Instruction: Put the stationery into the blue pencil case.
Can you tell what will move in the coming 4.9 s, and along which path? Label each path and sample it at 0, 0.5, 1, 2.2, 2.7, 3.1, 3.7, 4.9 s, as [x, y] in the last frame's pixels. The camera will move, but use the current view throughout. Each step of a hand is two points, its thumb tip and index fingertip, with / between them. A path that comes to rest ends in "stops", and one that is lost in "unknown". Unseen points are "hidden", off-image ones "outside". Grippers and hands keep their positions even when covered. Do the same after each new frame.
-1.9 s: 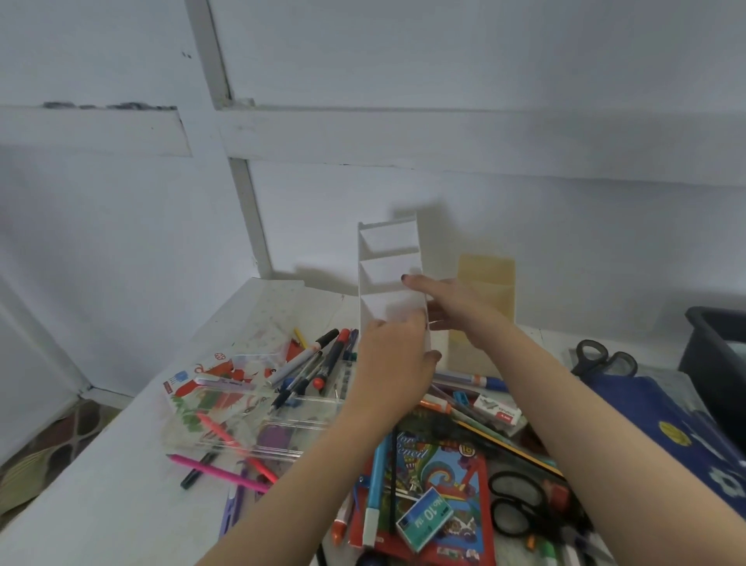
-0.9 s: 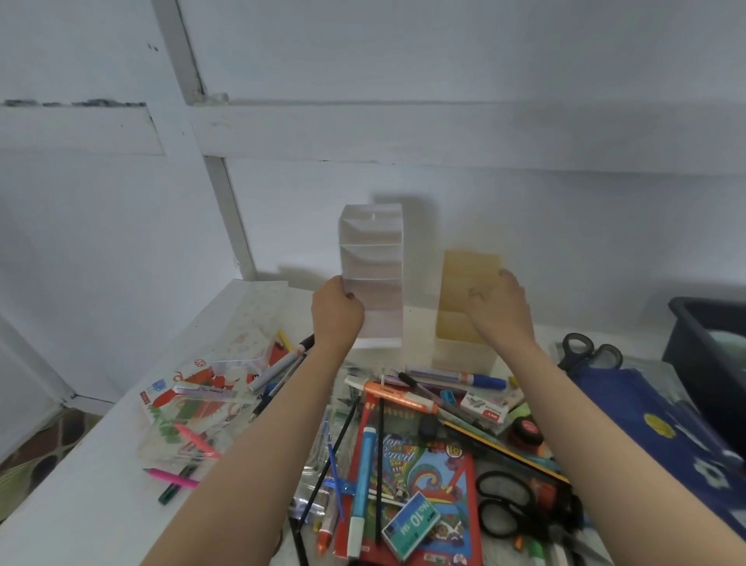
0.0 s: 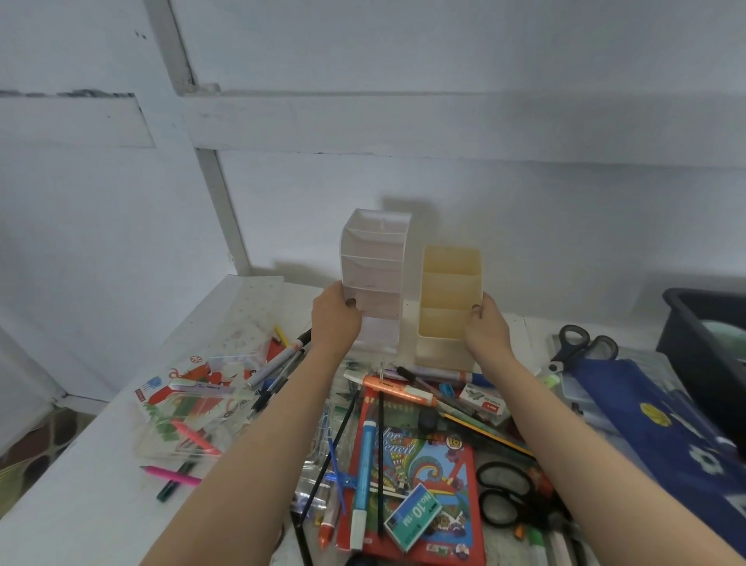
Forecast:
blue mesh pencil case: [662, 432] [662, 432] [662, 432] [662, 432] [656, 454] [682, 439] [712, 441] outside
left hand: [343, 301]/[348, 308] [341, 303]/[349, 300] [345, 302]/[356, 299] [403, 428]/[405, 399] [426, 416]/[435, 398] [468, 402]/[488, 389] [656, 443]/[684, 423] outside
right hand: [475, 303]/[466, 291] [474, 305]/[465, 293] [476, 309]/[469, 295] [594, 443]/[573, 430] [679, 457]/[713, 440] [706, 431]/[719, 424] [711, 528]/[720, 529] outside

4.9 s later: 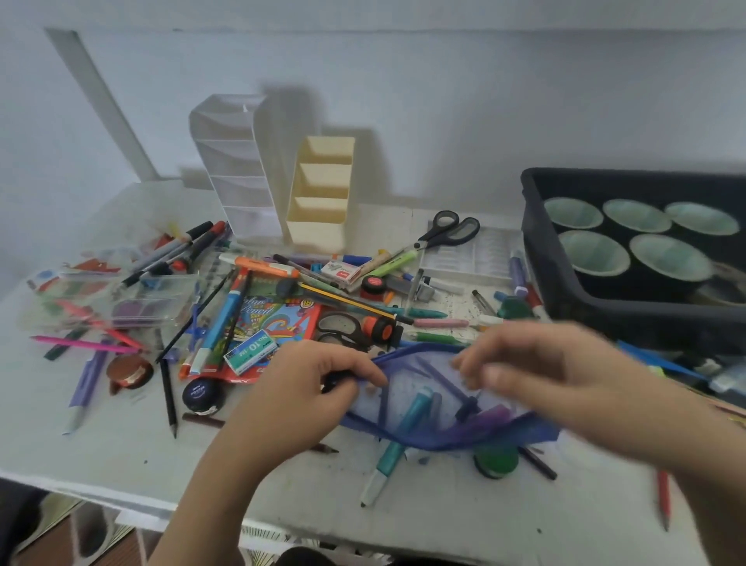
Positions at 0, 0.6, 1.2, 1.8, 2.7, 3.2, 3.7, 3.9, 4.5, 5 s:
blue mesh pencil case: [441, 399] [450, 397] [458, 391] [462, 381] [466, 393] [473, 394] [471, 395] [471, 394] [464, 383] [465, 384]
thin white pen with black cap: [486, 307] [487, 306] [492, 256] [460, 290] [460, 290] [460, 290] hidden hidden hidden hidden
gray-blue pen: hidden hidden [519, 275] [520, 289] [483, 294] hidden hidden hidden hidden hidden
teal pen: [420, 313] [420, 313] [420, 313] [420, 313] [420, 313] [420, 313] [420, 313] [420, 313] [421, 292] [483, 329]
left hand: [347, 382]/[393, 376] [367, 388]/[406, 362] [372, 378]/[412, 354] [378, 374]/[417, 345] [367, 388]/[420, 378] [370, 394]/[421, 390] [371, 398]/[422, 390] [378, 396]/[427, 378] [379, 376]/[415, 365] [383, 373]/[418, 354]
right hand: [469, 381]/[456, 387] [495, 292]/[471, 291] [475, 228]/[483, 229] [495, 283]/[500, 275] [462, 279]/[459, 278] [481, 315]/[476, 322] [459, 310]/[457, 308] [448, 293]/[448, 296] [446, 281]/[450, 282] [444, 262]/[438, 262]

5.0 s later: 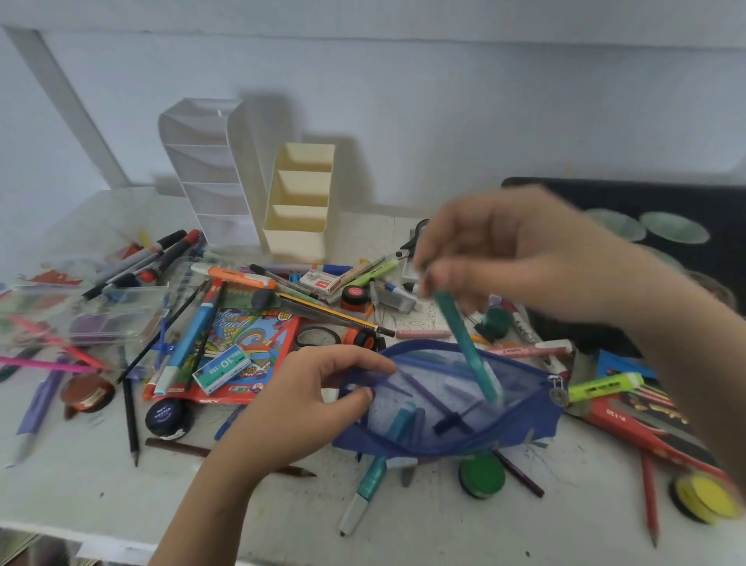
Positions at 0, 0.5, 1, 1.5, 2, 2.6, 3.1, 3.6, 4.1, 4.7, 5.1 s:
blue mesh pencil case: [449, 399] [448, 397] [448, 394] [452, 403] [453, 406] [448, 403] [447, 411] [437, 408] [439, 402] [442, 408] [440, 412]
teal pen: [465, 344] [441, 426] [441, 426] [441, 426] hidden hidden hidden hidden hidden hidden hidden
flat red pencil lead case: [395, 300] [392, 298] [401, 274] [465, 365] [442, 425] [442, 425] [442, 425] hidden hidden hidden hidden
yellow and black striped pencil: [336, 313] [336, 313] [336, 313] [336, 313] [336, 313] [380, 229] [425, 410] [425, 410] hidden hidden hidden
translucent green pen: hidden [293, 293] [293, 293] [293, 293] [293, 293] [293, 293] [293, 293] [291, 299] [326, 275] hidden hidden
left hand: [363, 389]/[399, 369] [363, 385]/[397, 358] [355, 374]/[392, 354] [374, 397]/[402, 359] [377, 405]/[402, 368] [373, 395]/[394, 354] [381, 406]/[387, 367] [365, 397]/[377, 373] [365, 383]/[376, 361] [373, 397]/[379, 361] [373, 406]/[380, 364]
right hand: [424, 273]/[417, 272] [399, 303]/[405, 291] [414, 249]/[414, 252] [420, 310]/[419, 314] [370, 307]/[380, 306] [417, 325]/[422, 322] [448, 366]/[458, 361] [310, 295]/[325, 295] [323, 216]/[335, 217] [334, 311]/[353, 326] [280, 296]/[252, 287]

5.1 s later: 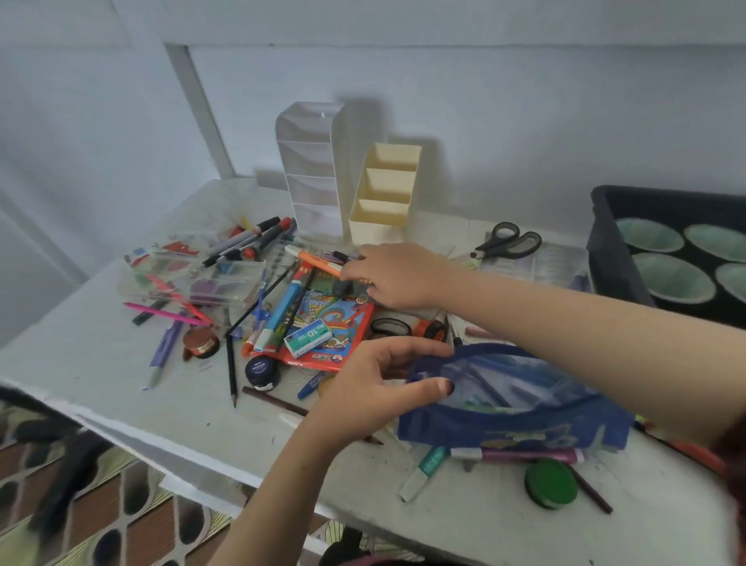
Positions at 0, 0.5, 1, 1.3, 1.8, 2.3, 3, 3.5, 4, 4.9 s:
blue mesh pencil case: [514, 399] [513, 396] [519, 401] [515, 402] [518, 402] [527, 408] [525, 407] [515, 402] [521, 402] [531, 414]
small dark oval eraser: [343, 287] [367, 288] [492, 406] [492, 406] [492, 406] hidden hidden hidden hidden hidden
clear plastic ruler: [398, 300] [398, 300] [398, 300] [381, 296] [470, 268] [515, 383] [529, 391] stops
translucent green protractor: [326, 285] [326, 285] [326, 285] [326, 285] [326, 285] [326, 285] [322, 285] [329, 283] [466, 295] [537, 386]
left hand: [449, 383]/[457, 348] [445, 377]/[453, 345] [452, 377]/[461, 346] [452, 386]/[459, 351] [448, 382]/[457, 349] [454, 384]/[463, 351] [452, 399]/[459, 356] [447, 389]/[453, 352] [451, 390]/[457, 351] [419, 379]/[478, 364]
right hand: [362, 280]/[338, 270] [362, 287]/[373, 283] [447, 303]/[454, 304] [393, 303]/[418, 293] [465, 308]/[480, 306] [560, 385]/[556, 378] [324, 295]/[350, 283] [345, 272]/[360, 274] [469, 269]/[481, 287] [566, 397]/[564, 399]

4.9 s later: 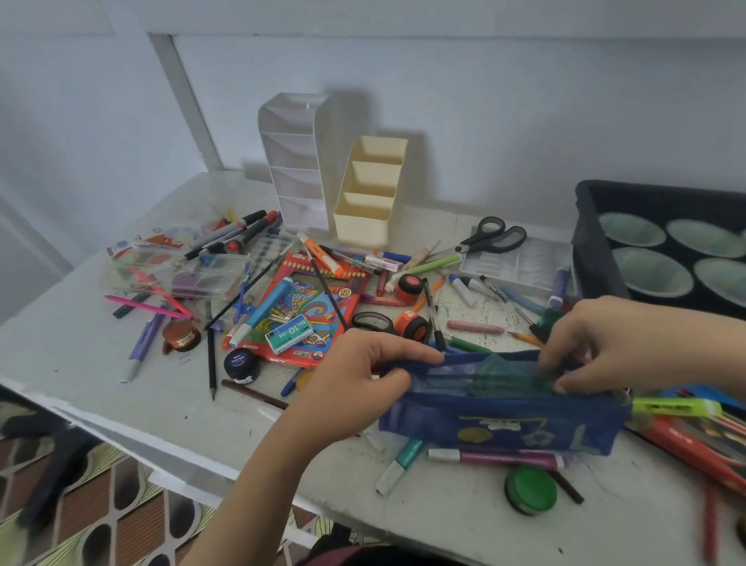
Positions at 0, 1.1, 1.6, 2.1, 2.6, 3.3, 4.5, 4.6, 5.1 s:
blue mesh pencil case: [504, 406] [280, 394] [210, 378] [205, 377] [198, 375] [198, 385] [224, 381] [226, 381] [220, 379]
blue drawing compass: hidden hidden [206, 298] [247, 309] [288, 253] [217, 356] [276, 389] stops
left hand: [395, 372]/[451, 357] [167, 363]/[199, 347] [133, 335]/[165, 329] [147, 332]/[165, 323] [155, 329]/[169, 317] [161, 335]/[181, 318] [174, 327]/[198, 321] [175, 328]/[200, 321] [172, 334]/[194, 321]
right hand: [540, 390]/[536, 392] [313, 383]/[321, 379] [243, 327]/[259, 338] [245, 306]/[256, 304] [268, 250]/[271, 247] [168, 339]/[174, 330] [359, 249]/[370, 244] [360, 251]/[370, 242] [368, 235]/[374, 234]

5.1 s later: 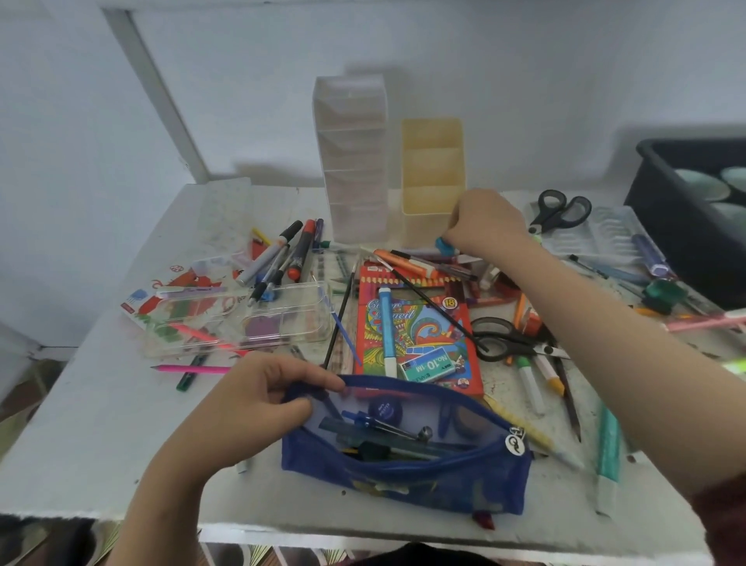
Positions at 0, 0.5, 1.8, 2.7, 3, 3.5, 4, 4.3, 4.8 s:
blue mesh pencil case: [404, 445] [403, 458] [456, 455] [454, 437] [454, 429] [443, 441] [440, 442] [436, 442] [427, 443]
small light blue sharpener: [445, 246] [373, 422] [380, 453] [380, 453] [380, 453] hidden hidden hidden hidden
white crayon with red tip: [481, 517] [481, 517] [481, 517] hidden hidden [588, 402] [585, 374] [587, 388] [587, 388]
left hand: [304, 402]/[354, 386] [305, 428]/[352, 387] [332, 428]/[396, 408] [354, 413]/[409, 395] [351, 412]/[405, 391] [345, 403]/[396, 388] [345, 408]/[390, 394] [347, 405]/[382, 392] [340, 405]/[378, 388]
right hand: [452, 233]/[456, 230] [359, 386]/[364, 400] [546, 439]/[523, 429] [503, 562]/[486, 562] [478, 516]/[502, 535] [607, 392]/[592, 381] [601, 361]/[586, 339] [611, 402]/[577, 363] [609, 371]/[593, 315]

